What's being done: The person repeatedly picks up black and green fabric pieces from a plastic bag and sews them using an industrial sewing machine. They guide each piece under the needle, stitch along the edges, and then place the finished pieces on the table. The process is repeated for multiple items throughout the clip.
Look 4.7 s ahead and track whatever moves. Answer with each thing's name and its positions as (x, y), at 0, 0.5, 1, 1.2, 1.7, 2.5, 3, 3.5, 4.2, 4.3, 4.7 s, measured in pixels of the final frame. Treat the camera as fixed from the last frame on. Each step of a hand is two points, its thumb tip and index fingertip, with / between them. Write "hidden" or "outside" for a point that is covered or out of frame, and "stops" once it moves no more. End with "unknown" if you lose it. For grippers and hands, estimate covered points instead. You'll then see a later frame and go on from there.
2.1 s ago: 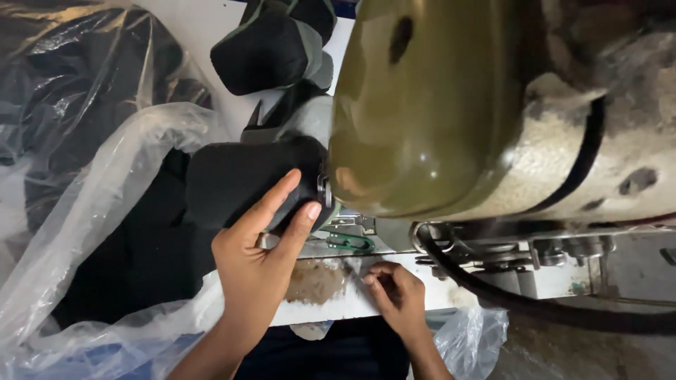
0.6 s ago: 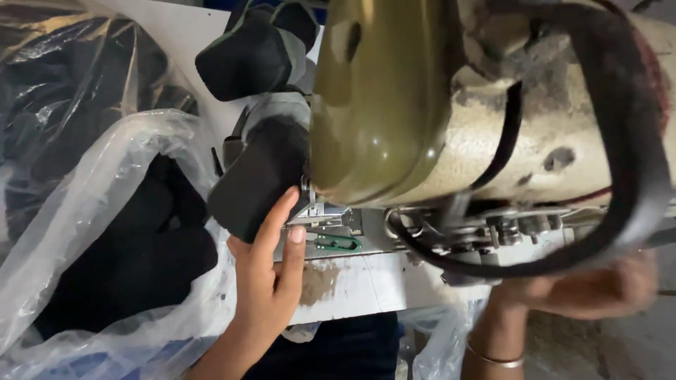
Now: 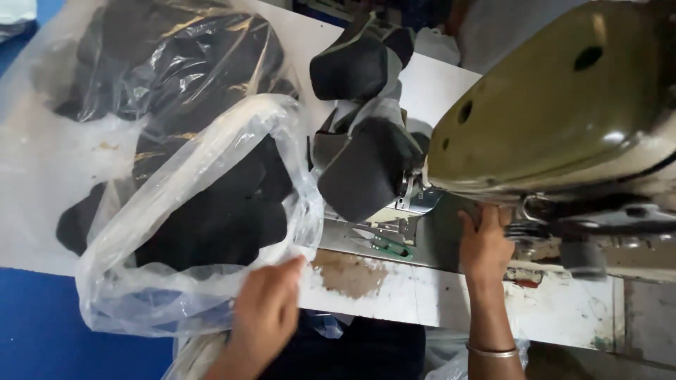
black fabric piece: hidden (248, 228) (351, 317) (350, 323) (343, 336) (366, 218) (369, 178) (375, 161) (335, 188) (339, 183) (347, 173)
green fabric piece: (449, 232) (437, 301) (363, 379) (363, 374) (358, 379) (394, 266) (379, 233) (367, 215) (398, 221) (400, 216) (404, 210)
left hand: (294, 283)/(294, 258) (243, 236)/(254, 215) (346, 330)/(355, 325) (348, 336)/(350, 318) (346, 346)/(340, 315) (396, 247)/(387, 207) (378, 214)/(390, 176) (375, 195)/(397, 160) (371, 226)/(362, 189) (376, 217)/(369, 185) (390, 198)/(379, 167)
right hand: (463, 214)/(483, 209) (450, 312)/(471, 292) (375, 365)/(375, 350) (382, 359)/(383, 354) (379, 366)/(391, 362) (408, 256)/(430, 244) unknown

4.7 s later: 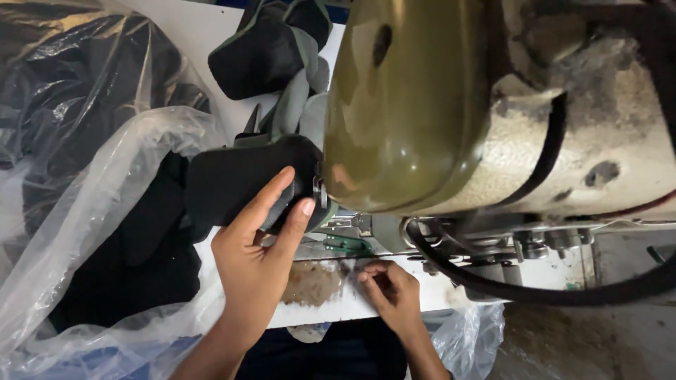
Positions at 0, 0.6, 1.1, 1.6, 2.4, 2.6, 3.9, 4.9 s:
black fabric piece: (254, 185) (260, 202) (277, 196) (267, 175) stops
green fabric piece: (325, 214) (297, 138) (286, 131) hidden hidden hidden hidden hidden
black fabric piece: hidden hidden hidden hidden (118, 271) (189, 263) (309, 322) (306, 308)
green fabric piece: hidden hidden hidden (395, 220) (382, 272) (369, 278) (331, 370) (340, 292)
left hand: (306, 205)/(287, 171) (323, 236)/(298, 199) (346, 238)/(311, 199) (297, 273)/(294, 245) (123, 252)/(104, 210) (238, 301)/(204, 261) (298, 336)/(304, 317) (298, 331)/(268, 283)
right hand: (363, 276)/(369, 270) (439, 274)/(464, 262) (564, 255)/(553, 230) (402, 215)/(418, 199) (400, 304)/(392, 290) (396, 325)/(381, 302) (349, 333)/(336, 326) (348, 338)/(366, 323)

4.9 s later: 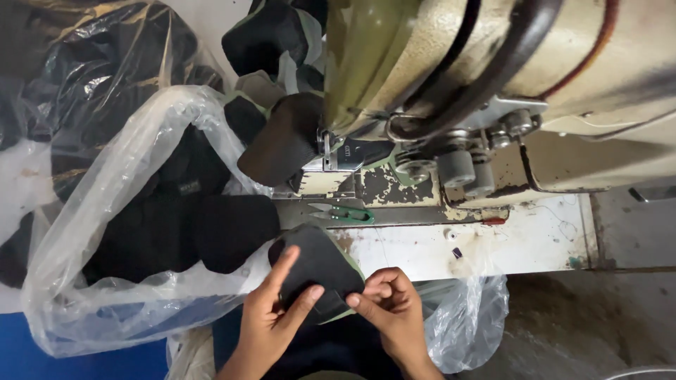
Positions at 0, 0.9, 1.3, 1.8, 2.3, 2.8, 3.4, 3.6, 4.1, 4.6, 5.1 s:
black fabric piece: (315, 272) (290, 154) (293, 149) (292, 127) (273, 154) (270, 136) (282, 162) (290, 151) (278, 136) (275, 124) (275, 124)
green fabric piece: (346, 259) (311, 209) (303, 208) (309, 188) (333, 177) (330, 178) (327, 178) hidden hidden hidden hidden
chain of sewn fabric pieces: (272, 42) (272, 42) (272, 42) (272, 42) (272, 42) (272, 42) (272, 42) (272, 42) (272, 42) (296, 25) (272, 28)
left hand: (308, 292)/(281, 249) (305, 187)/(300, 145) (298, 183)/(311, 148) (304, 178)/(318, 131) (305, 187)/(284, 148) (307, 166)/(291, 135) (338, 208)/(307, 165) (357, 205)/(315, 156) (302, 203)/(294, 172) (277, 249)/(278, 229) (299, 253)/(301, 233)
right hand: (353, 300)/(370, 287) (424, 212)/(435, 192) (560, 220)/(602, 222) (387, 261)/(390, 251) (362, 260)/(366, 256) (358, 259)/(362, 255) (571, 218)/(624, 220) (553, 214)/(601, 213) (453, 176)/(466, 165) (329, 64)/(319, 31) (491, 260)/(493, 258)

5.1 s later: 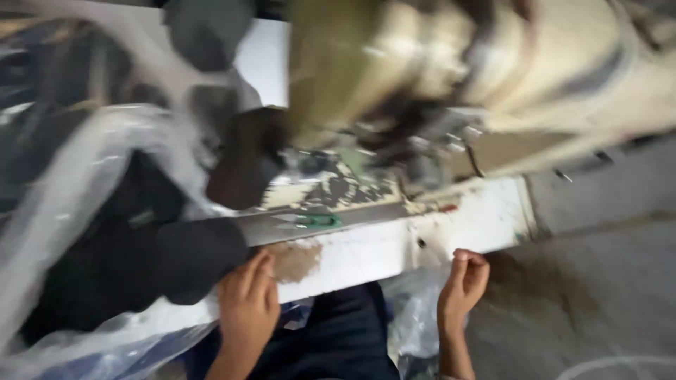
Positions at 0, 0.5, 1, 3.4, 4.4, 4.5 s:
small clear plastic bag: (414, 315) (423, 300) (446, 284) (407, 320) (401, 336) (407, 339)
left hand: (272, 279)/(272, 259) (275, 270)/(276, 258) (416, 323)/(398, 275) (379, 314)/(382, 309) (376, 310)/(377, 307) (377, 307)/(376, 305)
right hand: (457, 255)/(458, 253) (401, 270)/(396, 266) (396, 230)/(392, 229) unknown

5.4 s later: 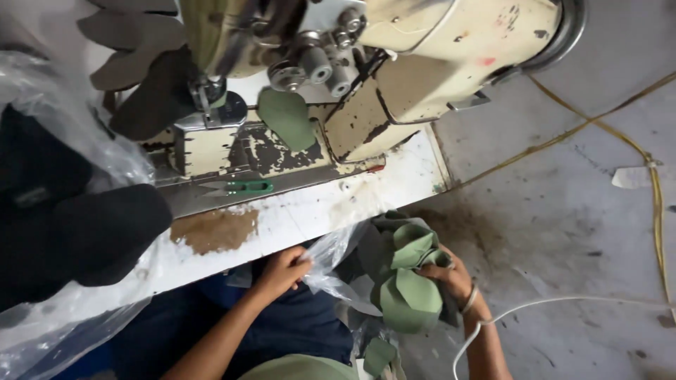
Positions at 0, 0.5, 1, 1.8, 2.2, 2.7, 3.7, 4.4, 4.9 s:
black fabric piece: (111, 232) (111, 232) (111, 232) (111, 232) (111, 232) (111, 232) (132, 232) (236, 281) (226, 281)
green fabric piece: hidden hidden hidden hidden hidden hidden (305, 250) (269, 310) (262, 305)
bunch of green fabric pieces: (407, 274) (407, 244) (301, 159) (294, 159) (282, 150) (288, 162) (274, 158) stops
small clear plastic bag: (340, 264) (337, 274) (367, 266) stops
left hand: (312, 263)/(305, 269) (310, 265)/(309, 263) (313, 268)/(310, 262) (315, 212)/(313, 186) (303, 210)/(300, 188) (275, 242)/(276, 228) (124, 229)/(110, 193) (223, 285)/(233, 277) (223, 286)/(216, 269)
right hand: (423, 272)/(418, 245) (429, 243)/(416, 238) (317, 148)/(323, 137) (347, 183)/(360, 166) (334, 164)/(337, 153) (305, 163)/(304, 148) (339, 251)/(330, 242) (278, 286)/(269, 274) (272, 286)/(272, 280)

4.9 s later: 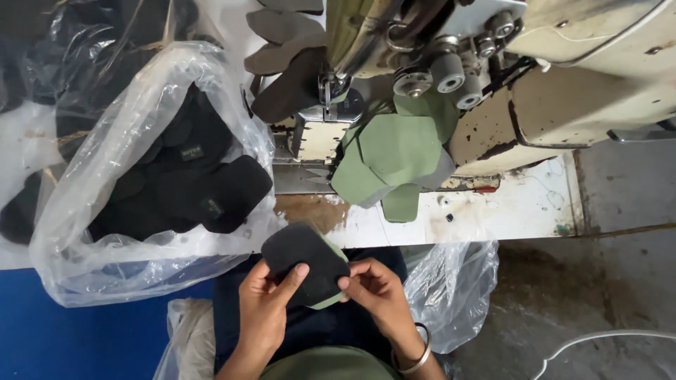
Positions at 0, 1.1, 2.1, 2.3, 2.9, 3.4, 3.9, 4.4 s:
black fabric piece: (304, 264) (308, 240) (298, 86) (299, 88) (273, 77) (277, 113) (276, 89) (293, 124)
green fabric piece: (332, 299) (338, 278) (305, 143) (306, 146) (310, 133) (338, 135) hidden hidden
left hand: (302, 269)/(300, 251) (330, 268)/(330, 249) (304, 126)/(315, 95) (303, 126)/(317, 93) (303, 125)/(300, 74) (310, 147)/(298, 117) (313, 119)/(300, 93) (336, 162)/(305, 125)
right hand: (344, 283)/(346, 277) (357, 264)/(362, 243) (502, 220)/(485, 212) (541, 207)/(528, 196) (344, 232)/(349, 231) (344, 232)/(351, 230) (345, 231)/(351, 231) (564, 196)/(618, 205)

